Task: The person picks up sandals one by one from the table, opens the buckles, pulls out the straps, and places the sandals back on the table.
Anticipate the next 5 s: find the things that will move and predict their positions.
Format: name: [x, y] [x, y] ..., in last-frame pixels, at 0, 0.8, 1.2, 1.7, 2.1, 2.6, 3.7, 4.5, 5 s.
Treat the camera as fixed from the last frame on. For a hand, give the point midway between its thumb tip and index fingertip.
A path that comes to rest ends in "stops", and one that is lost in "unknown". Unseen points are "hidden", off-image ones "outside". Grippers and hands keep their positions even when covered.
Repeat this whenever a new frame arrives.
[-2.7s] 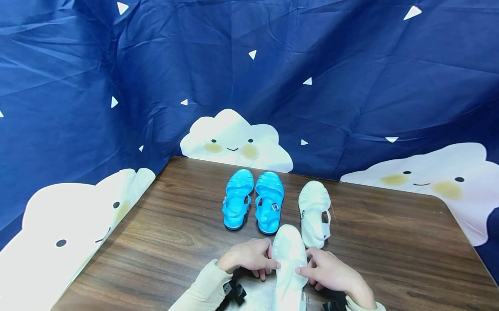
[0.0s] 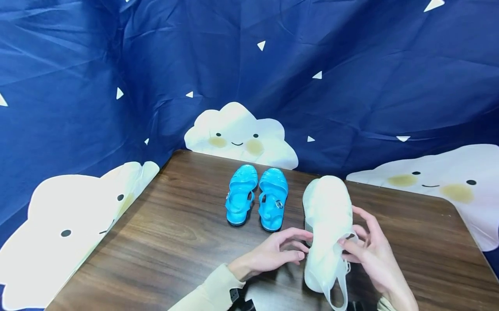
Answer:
white sandal: [327, 234] [361, 234] [361, 246] [360, 250] [357, 250] [357, 249] [356, 246] [357, 230] [357, 224]
left hand: [315, 245] [346, 267] [352, 271] [356, 271] [355, 271] [354, 270] [356, 268] [362, 257] [361, 256]
right hand: [349, 223] [381, 231] [383, 240] [381, 246] [377, 246] [377, 243] [376, 250] [377, 244] [376, 238]

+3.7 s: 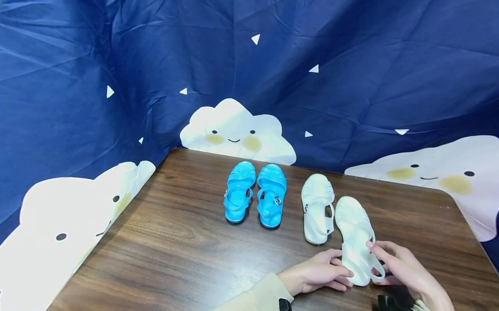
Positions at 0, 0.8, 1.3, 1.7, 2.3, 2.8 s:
white sandal: [356, 240] [357, 225] [356, 219] stops
left hand: [356, 263] [361, 252] stops
right hand: [375, 244] [377, 238] [375, 232] stops

